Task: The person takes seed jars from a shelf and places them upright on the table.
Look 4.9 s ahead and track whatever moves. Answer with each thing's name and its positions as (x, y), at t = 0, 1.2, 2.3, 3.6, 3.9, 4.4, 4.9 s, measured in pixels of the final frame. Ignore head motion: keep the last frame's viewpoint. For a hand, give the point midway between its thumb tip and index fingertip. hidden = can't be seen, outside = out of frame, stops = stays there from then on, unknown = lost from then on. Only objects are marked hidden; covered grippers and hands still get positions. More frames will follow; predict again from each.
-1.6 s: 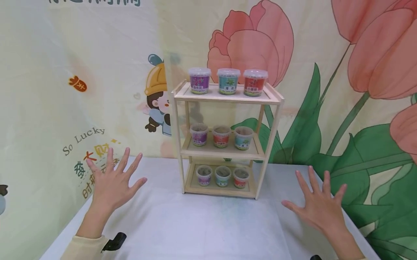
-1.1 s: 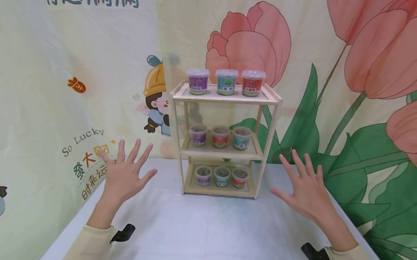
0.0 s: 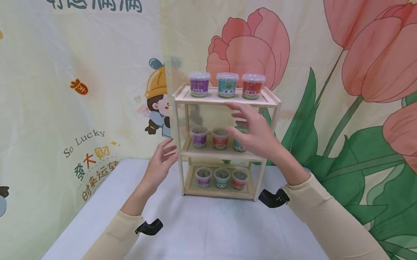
purple seed jar: (199, 84) (199, 84) (197, 85) (203, 97) (210, 130) (207, 167) (204, 180)
right hand: (224, 116) (198, 80) (193, 82) (200, 99) (207, 132) (204, 168) (201, 183)

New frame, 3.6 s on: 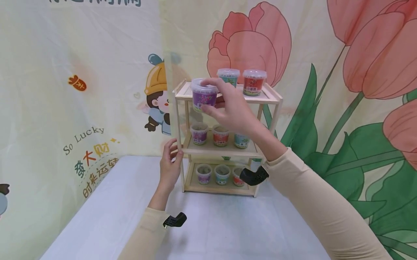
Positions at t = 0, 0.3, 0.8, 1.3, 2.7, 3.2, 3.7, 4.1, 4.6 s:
purple seed jar: (205, 94) (211, 128) (208, 165) (205, 177) (193, 197) stops
right hand: (201, 96) (208, 129) (205, 165) (201, 180) (189, 200) (186, 201) (187, 201) (189, 202) (199, 188)

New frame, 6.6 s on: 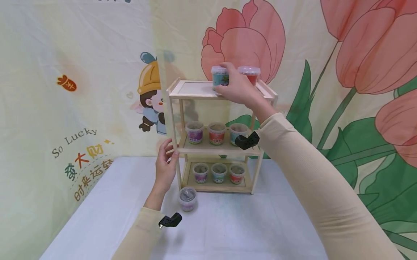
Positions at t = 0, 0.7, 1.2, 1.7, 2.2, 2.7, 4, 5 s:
teal seed jar: (221, 79) (219, 79) (217, 79) (220, 78) (219, 78) (218, 82) (217, 140) (212, 174)
right hand: (217, 74) (215, 78) (213, 79) (215, 77) (215, 77) (214, 83) (214, 141) (209, 177)

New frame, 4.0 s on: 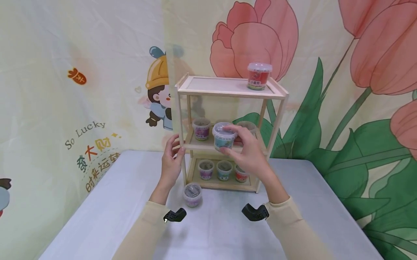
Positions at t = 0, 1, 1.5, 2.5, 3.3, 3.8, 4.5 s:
teal seed jar: (224, 137) (218, 171) (217, 185) (214, 196) stops
right hand: (221, 139) (215, 175) (214, 188) (211, 199) stops

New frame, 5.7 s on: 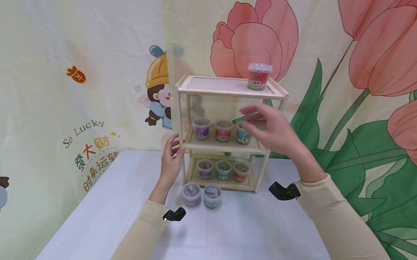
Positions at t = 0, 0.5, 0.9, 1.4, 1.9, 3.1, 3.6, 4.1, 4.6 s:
red seed jar: (259, 77) (259, 77) (259, 77) (258, 77) (258, 76) (256, 77) (250, 74) (250, 83) (247, 112)
right hand: (242, 119) (270, 61) (259, 58) (252, 71) (250, 72) (250, 71) (244, 69) (243, 81) (242, 112)

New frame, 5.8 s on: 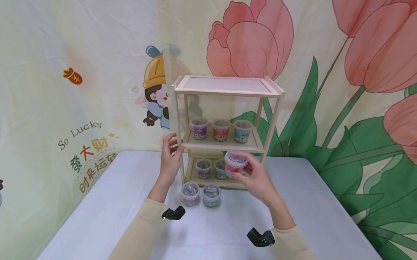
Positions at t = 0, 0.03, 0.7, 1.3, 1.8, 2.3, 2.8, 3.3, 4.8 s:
red seed jar: (236, 165) (236, 165) (234, 181) (233, 189) (232, 194) stops
right hand: (230, 165) (230, 166) (228, 182) (227, 190) (227, 195) (226, 197) (227, 197) (227, 197) (218, 167)

